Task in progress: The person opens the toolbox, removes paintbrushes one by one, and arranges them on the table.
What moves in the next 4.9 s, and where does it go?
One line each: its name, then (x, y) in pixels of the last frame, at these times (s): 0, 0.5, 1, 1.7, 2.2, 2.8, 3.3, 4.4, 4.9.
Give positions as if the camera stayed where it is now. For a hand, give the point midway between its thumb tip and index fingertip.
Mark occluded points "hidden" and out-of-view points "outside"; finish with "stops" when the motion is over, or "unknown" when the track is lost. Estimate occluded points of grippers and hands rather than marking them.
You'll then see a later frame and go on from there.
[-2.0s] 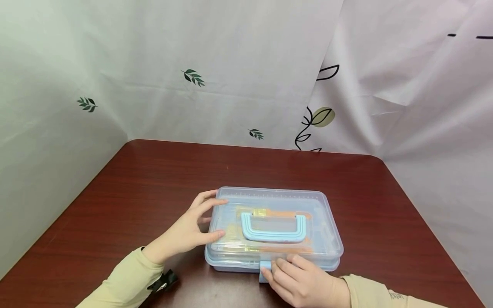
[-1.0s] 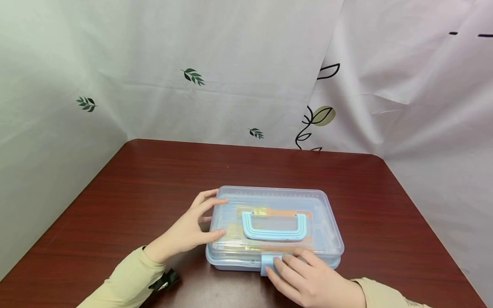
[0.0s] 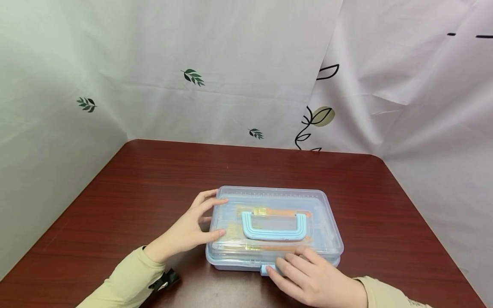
right hand: (273, 276) (271, 299) (269, 307) (268, 303) (270, 295) (272, 298) (274, 287) (322, 243) (318, 246)

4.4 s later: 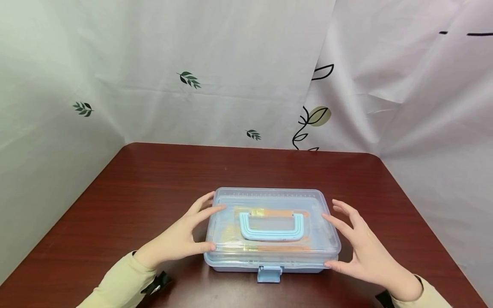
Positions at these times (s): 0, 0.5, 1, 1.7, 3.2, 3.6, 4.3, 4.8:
left hand: (218, 229) (218, 240) (218, 241) (220, 238) (221, 242) (222, 238) (216, 225) (213, 218)
right hand: (320, 242) (316, 246) (314, 244) (315, 241) (314, 252) (316, 252) (332, 234) (332, 222)

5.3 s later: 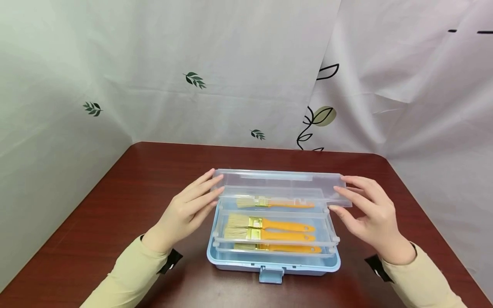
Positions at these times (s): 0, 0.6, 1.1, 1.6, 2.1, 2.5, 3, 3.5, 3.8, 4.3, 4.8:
light blue toolbox with clear lid: (275, 222) (275, 217) (275, 213) (276, 210) (275, 209) (275, 208) (274, 208) stops
left hand: (217, 199) (220, 177) (223, 161) (224, 151) (215, 154) (213, 155) (206, 148) (197, 144) (193, 146) (189, 150) (190, 154)
right hand: (333, 202) (331, 181) (330, 169) (334, 162) (331, 158) (329, 151) (333, 148) (336, 150) (340, 151) (338, 155) (336, 158)

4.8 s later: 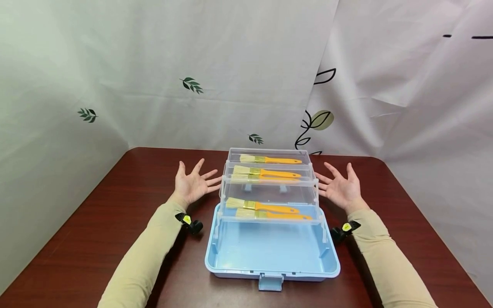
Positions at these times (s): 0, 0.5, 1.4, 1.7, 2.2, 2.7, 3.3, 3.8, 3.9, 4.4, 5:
right hand: (334, 161) (332, 162) (340, 156) (342, 150) (334, 135) (305, 126) (276, 136) (270, 155) (270, 156) stops

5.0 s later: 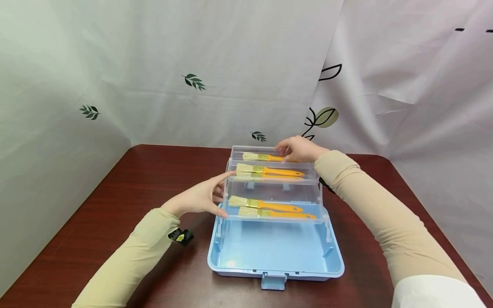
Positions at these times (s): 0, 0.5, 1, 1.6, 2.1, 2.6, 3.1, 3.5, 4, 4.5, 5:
orange-handled paintbrush: (273, 158) (275, 158) (277, 158) (278, 158) (279, 152) (281, 139) (281, 135) (286, 135) (297, 142) (317, 152) (338, 166)
right hand: (275, 157) (276, 159) (277, 160) (279, 159) (278, 153) (280, 139) (280, 135) (285, 135) (296, 140) (315, 152) (337, 166)

